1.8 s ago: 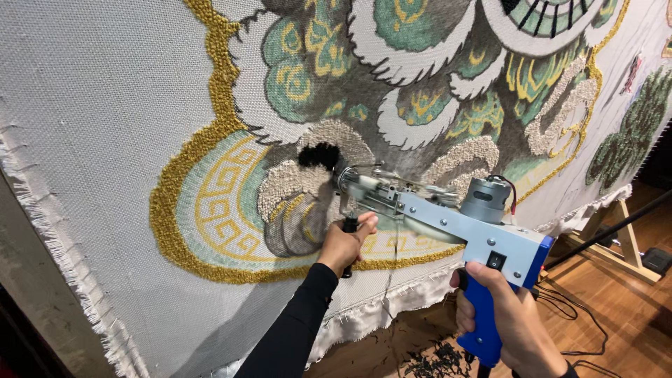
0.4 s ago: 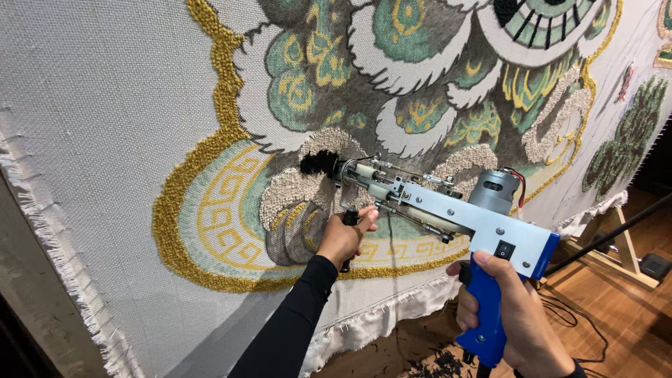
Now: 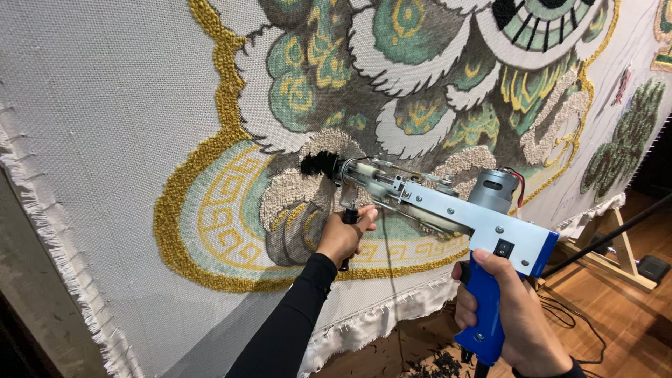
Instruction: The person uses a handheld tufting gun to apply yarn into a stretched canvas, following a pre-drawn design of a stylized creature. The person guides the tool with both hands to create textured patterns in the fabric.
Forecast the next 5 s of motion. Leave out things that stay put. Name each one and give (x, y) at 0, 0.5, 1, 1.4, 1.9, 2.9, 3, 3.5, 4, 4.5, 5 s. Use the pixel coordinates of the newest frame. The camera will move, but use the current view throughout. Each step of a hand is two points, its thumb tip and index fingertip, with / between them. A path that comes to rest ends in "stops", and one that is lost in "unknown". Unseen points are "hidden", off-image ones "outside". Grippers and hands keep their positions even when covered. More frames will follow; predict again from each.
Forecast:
blue and silver tufting gun: (468, 215) (469, 214) (476, 215) (516, 230) (561, 239) (499, 242) (496, 240) (458, 240) (456, 237) (458, 233) (462, 227)
left hand: (374, 213)/(373, 209) (373, 210)/(375, 207) (380, 209)/(377, 205) (403, 225)/(405, 222) (429, 235)/(429, 230) (397, 251)/(397, 261) (395, 250)/(394, 258) (377, 233)/(377, 237) (373, 232)/(368, 240) (370, 230)/(370, 229) (372, 224)/(373, 223)
right hand: (482, 253)/(457, 275) (484, 251)/(458, 273) (489, 254)/(456, 271) (545, 276)/(495, 276) (596, 288)/(530, 284) (527, 282)/(483, 286) (523, 280)/(480, 285) (473, 279)/(449, 285) (468, 277)/(451, 295) (470, 274)/(452, 294) (473, 266)/(453, 287)

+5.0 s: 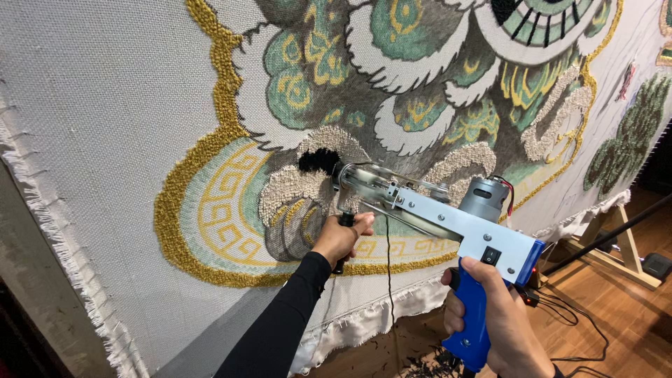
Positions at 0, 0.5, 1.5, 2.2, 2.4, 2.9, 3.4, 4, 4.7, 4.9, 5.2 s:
blue and silver tufting gun: (459, 222) (464, 216) (482, 224) (562, 235) (529, 242) (519, 246) (514, 242) (506, 240) (460, 238) (455, 235) (456, 232)
left hand: (370, 219)/(371, 217) (372, 212)/(373, 213) (387, 218)/(379, 204) (428, 229)/(426, 226) (414, 237)/(418, 254) (412, 253)/(407, 263) (405, 245)/(402, 258) (400, 251)/(401, 259) (382, 233)/(368, 225) (373, 231)/(364, 232) (372, 226)/(365, 226)
right hand: (468, 261)/(447, 281) (474, 255)/(448, 276) (496, 263)/(459, 276) (595, 286)/(535, 284) (563, 289)/(513, 292) (551, 289)/(507, 294) (543, 283)/(500, 289) (535, 280)/(496, 287) (474, 275)/(455, 284) (464, 272)/(450, 289) (466, 269)/(449, 285)

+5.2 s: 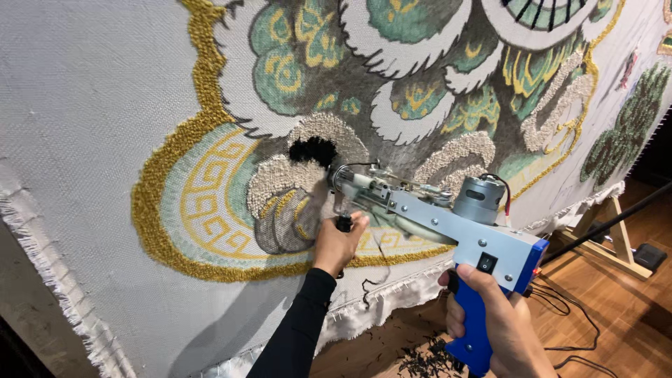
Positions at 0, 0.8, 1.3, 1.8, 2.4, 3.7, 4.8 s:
blue and silver tufting gun: (453, 228) (457, 216) (459, 213) (462, 209) (463, 210) (516, 223) (591, 231)
left hand: (365, 221)/(359, 220) (367, 215)/(361, 214) (368, 211)/(361, 210) (367, 205)/(359, 209) (367, 204)/(361, 204) (376, 207)/(380, 212) (386, 165)/(400, 160)
right hand: (463, 267)/(445, 283) (468, 259)/(446, 277) (470, 254)/(445, 274) (473, 251)/(446, 271) (473, 253)/(443, 271) (547, 273)/(496, 281) (642, 286)/(574, 285)

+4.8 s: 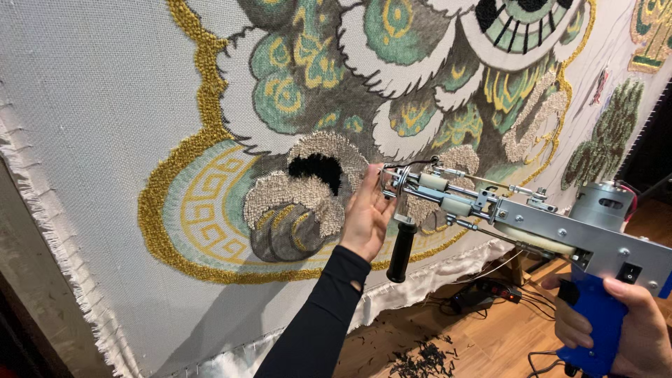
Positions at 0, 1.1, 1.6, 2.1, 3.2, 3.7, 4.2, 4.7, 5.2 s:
blue and silver tufting gun: (562, 232) (546, 246) (552, 244) (547, 245) (543, 248) (547, 248) (547, 248) (544, 246) (535, 242)
left hand: (372, 172)/(386, 168) (372, 203)/(427, 188) (391, 182)/(403, 181) (391, 216)/(395, 204) (381, 211)/(391, 219) (383, 213)/(391, 218) (386, 213)/(395, 220) (387, 215)/(395, 219) (377, 231)/(409, 248)
right hand: (607, 281)/(549, 283) (604, 295)/(537, 302) (610, 293)/(538, 298) (597, 292)/(534, 296) (596, 296)/(543, 287) (601, 298)/(544, 289) (601, 295)/(540, 297) (600, 293)/(545, 287) (584, 286)/(528, 288)

